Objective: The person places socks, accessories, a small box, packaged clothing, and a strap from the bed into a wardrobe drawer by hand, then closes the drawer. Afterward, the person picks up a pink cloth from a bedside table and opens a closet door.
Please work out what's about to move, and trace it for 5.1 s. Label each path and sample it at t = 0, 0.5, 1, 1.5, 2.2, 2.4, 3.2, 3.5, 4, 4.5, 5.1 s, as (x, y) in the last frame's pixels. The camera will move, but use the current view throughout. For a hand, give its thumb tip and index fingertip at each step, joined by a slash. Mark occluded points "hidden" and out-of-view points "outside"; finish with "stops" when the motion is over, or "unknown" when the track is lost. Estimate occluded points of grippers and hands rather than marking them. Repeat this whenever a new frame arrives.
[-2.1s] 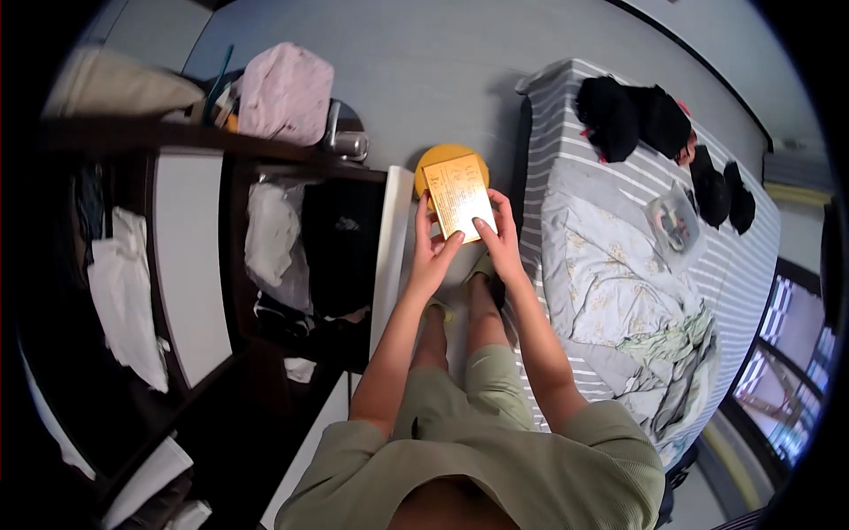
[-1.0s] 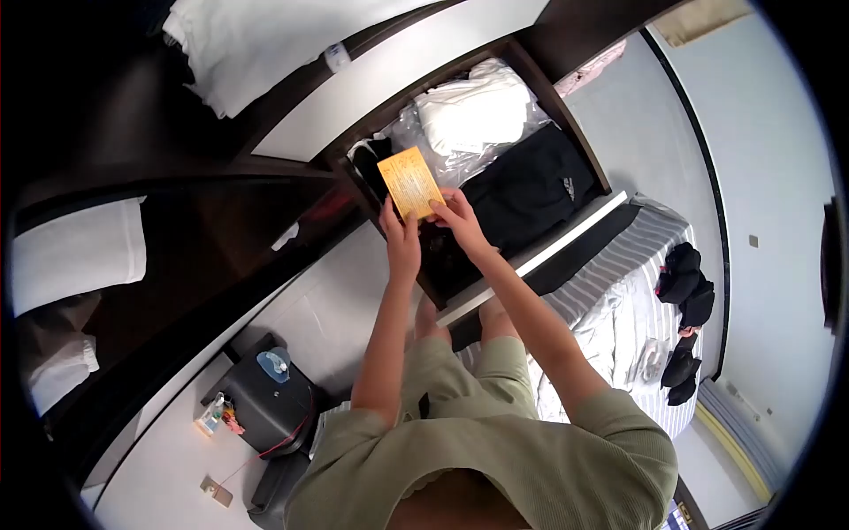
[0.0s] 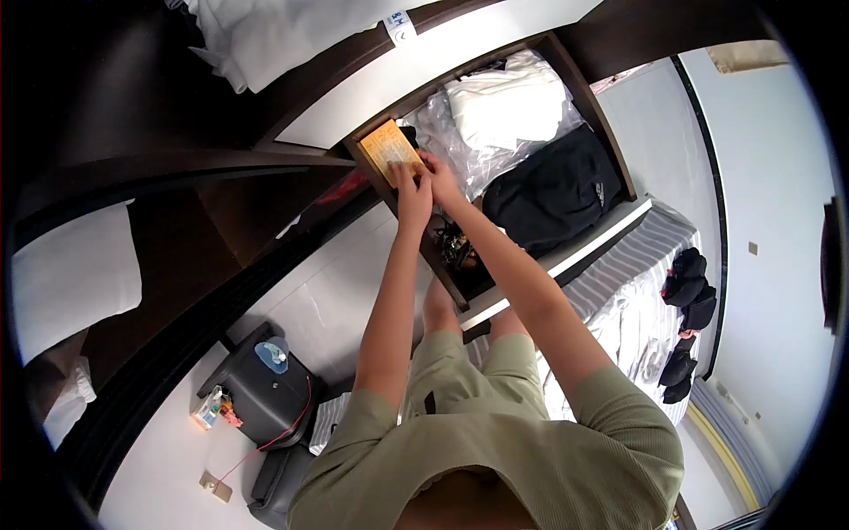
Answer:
pink fabric bundle: (688, 333) (688, 333) (688, 333) (688, 333) (688, 333) (688, 333) (688, 333) (688, 333) (693, 324) (681, 320) (670, 335)
left hand: (428, 170)/(401, 160) (437, 185)/(421, 165) (540, 206)/(544, 182) (622, 254)/(630, 239) (684, 330)/(689, 327) (692, 350)/(695, 348) (677, 366)/(678, 364) (682, 352)/(681, 349) (684, 338)/(681, 330) stops
right hand: (414, 163)/(414, 152) (443, 188)/(442, 165) (559, 212)/(565, 192) (632, 269)/(637, 254) (678, 340)/(682, 331) (681, 359)/(685, 352) (674, 376)/(675, 372) (686, 363)/(687, 357) (701, 337)/(702, 339) (694, 324)/(695, 326) (683, 344)/(678, 349)

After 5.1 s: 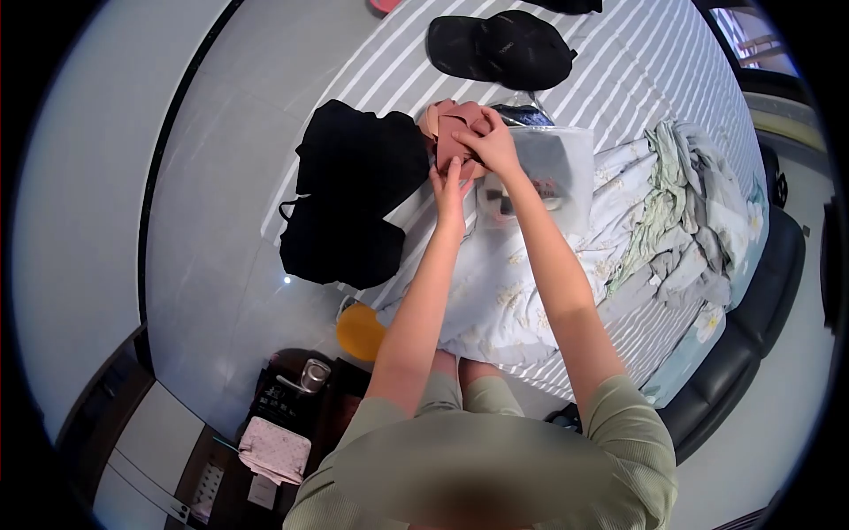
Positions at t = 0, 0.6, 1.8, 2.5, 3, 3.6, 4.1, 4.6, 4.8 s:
pink fabric bundle: (452, 135) (476, 219) (425, 417) (389, 497) (407, 513) (398, 510) (392, 499) stops
left hand: (455, 159)/(439, 156) (488, 247)/(470, 227) (442, 451)/(417, 431) (400, 518)/(381, 507) (414, 524)/(407, 517) (413, 510)/(407, 517) (397, 498)/(391, 501) (401, 509)/(393, 512) (398, 503)/(391, 503)
right hand: (456, 134)/(475, 112) (504, 233)/(512, 202) (440, 441)/(434, 412) (385, 507)/(382, 499) (408, 525)/(397, 520) (403, 516)/(392, 512) (398, 506)/(385, 503) (399, 499)/(385, 497) (398, 498)/(384, 496)

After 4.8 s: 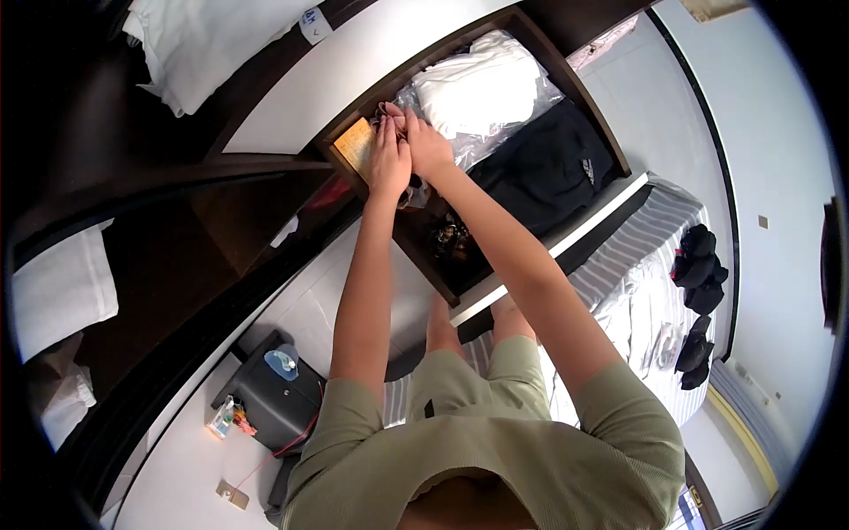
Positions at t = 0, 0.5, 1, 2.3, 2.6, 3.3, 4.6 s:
frosted bag of socks: (667, 344) (667, 344) (667, 344) (667, 344) (667, 344) (662, 353) (646, 346)
left hand: (403, 139)/(388, 117) (430, 194)/(401, 171) (498, 217)/(492, 183) (674, 342)/(674, 338) (663, 353)/(663, 351) (661, 358)/(654, 357) (655, 337)/(650, 337)
right hand: (399, 140)/(411, 111) (449, 193)/(472, 153) (516, 221)/(546, 190) (672, 347)/(681, 345) (663, 364)/(669, 366) (655, 374)/(654, 371) (669, 372)/(663, 377)

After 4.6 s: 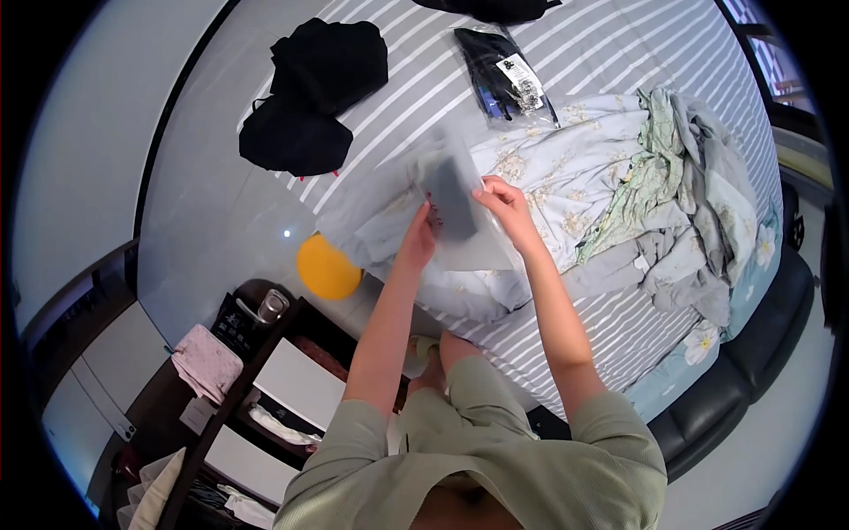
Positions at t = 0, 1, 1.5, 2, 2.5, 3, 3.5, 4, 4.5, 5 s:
frosted bag of socks: (454, 201) (347, 307) (294, 391) (296, 441) (325, 459) (337, 456) (338, 451) (341, 451) (347, 437) (348, 444)
left hand: (427, 204)/(438, 196) (322, 329)/(330, 308) (292, 415)/(281, 392) (291, 461)/(284, 447) (329, 473)/(334, 461) (349, 460)/(351, 461) (343, 459)/(321, 464) (340, 448)/(322, 449) (338, 440)/(322, 439) (328, 465)/(318, 466)
right hand: (477, 196)/(489, 208) (350, 324)/(340, 300) (290, 420)/(274, 390) (301, 466)/(282, 441) (323, 478)/(307, 464) (338, 471)/(325, 464) (345, 446)/(334, 442) (365, 458)/(336, 458) (367, 433)/(341, 433) (339, 463)/(333, 453)

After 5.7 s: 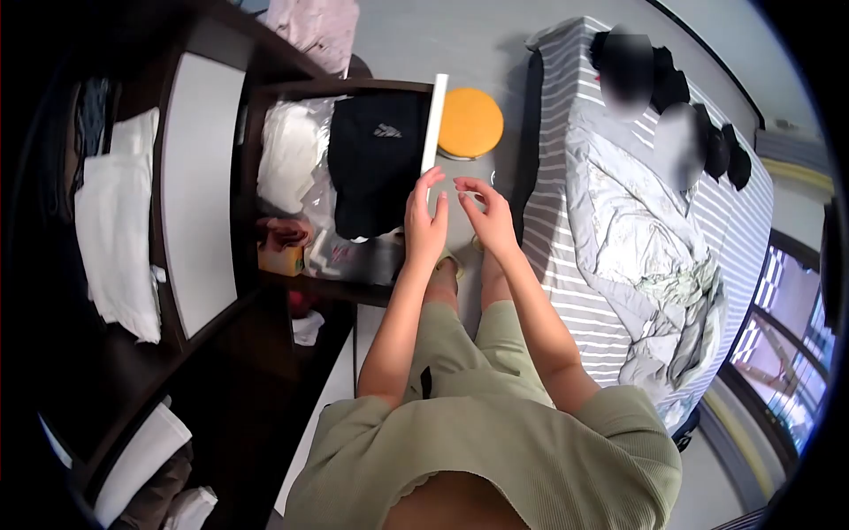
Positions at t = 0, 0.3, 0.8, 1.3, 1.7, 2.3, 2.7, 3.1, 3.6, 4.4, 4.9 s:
clear bag of dark clothing: (687, 173) (687, 173) (687, 173) (687, 173) (687, 173) (677, 189) (660, 197) (662, 176) (631, 200) (494, 159) (388, 180)
left hand: (443, 195)/(438, 169) (514, 182)/(513, 159) (618, 169)/(620, 154) (668, 195)/(671, 188) (665, 203)/(665, 200) (668, 182)/(664, 189) (659, 207)/(659, 192) (662, 194)/(667, 179) (624, 157)/(636, 165) (453, 113)/(444, 97) (368, 192)/(324, 176)
right hand: (463, 196)/(461, 181) (531, 185)/(529, 170) (633, 179)/(634, 167) (677, 204)/(680, 200) (687, 202)/(685, 197) (675, 206)/(674, 204) (654, 225)/(654, 221) (665, 222)/(660, 211) (666, 184)/(651, 178) (525, 174)/(510, 152) (400, 193)/(398, 171)

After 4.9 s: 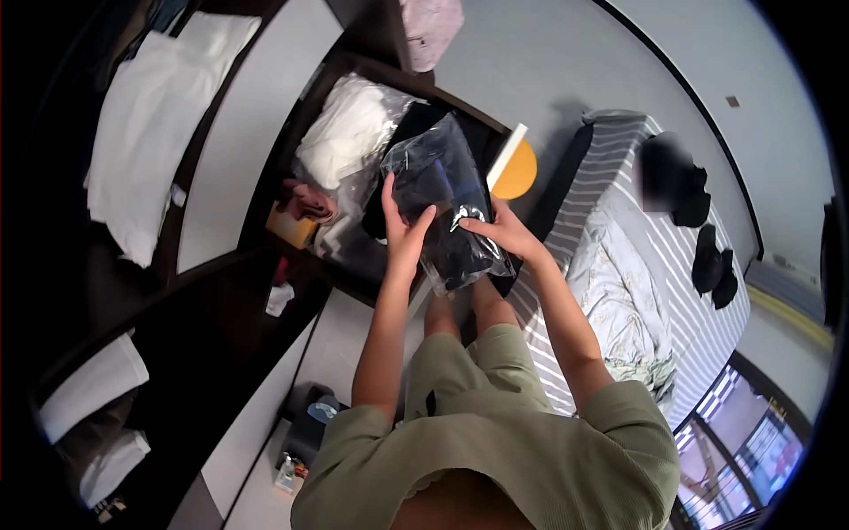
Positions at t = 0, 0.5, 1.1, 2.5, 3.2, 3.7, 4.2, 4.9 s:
clear bag of dark clothing: (444, 201) (337, 236) (344, 231) (359, 238) (359, 238) (359, 238) (359, 238) hidden
left hand: (433, 208)/(395, 174) (332, 255)/(291, 246) (357, 227)/(343, 205) (446, 265)/(439, 243) (540, 233)/(550, 207) (585, 233)/(599, 213) (632, 220)/(641, 209) (674, 198)/(676, 190)
right hand: (463, 223)/(462, 200) (369, 254)/(355, 205) (368, 277)/(355, 225) (476, 235)/(474, 196) (551, 237)/(579, 210) (584, 247)/(612, 232) (626, 220)/(636, 215) (640, 201)/(641, 199)

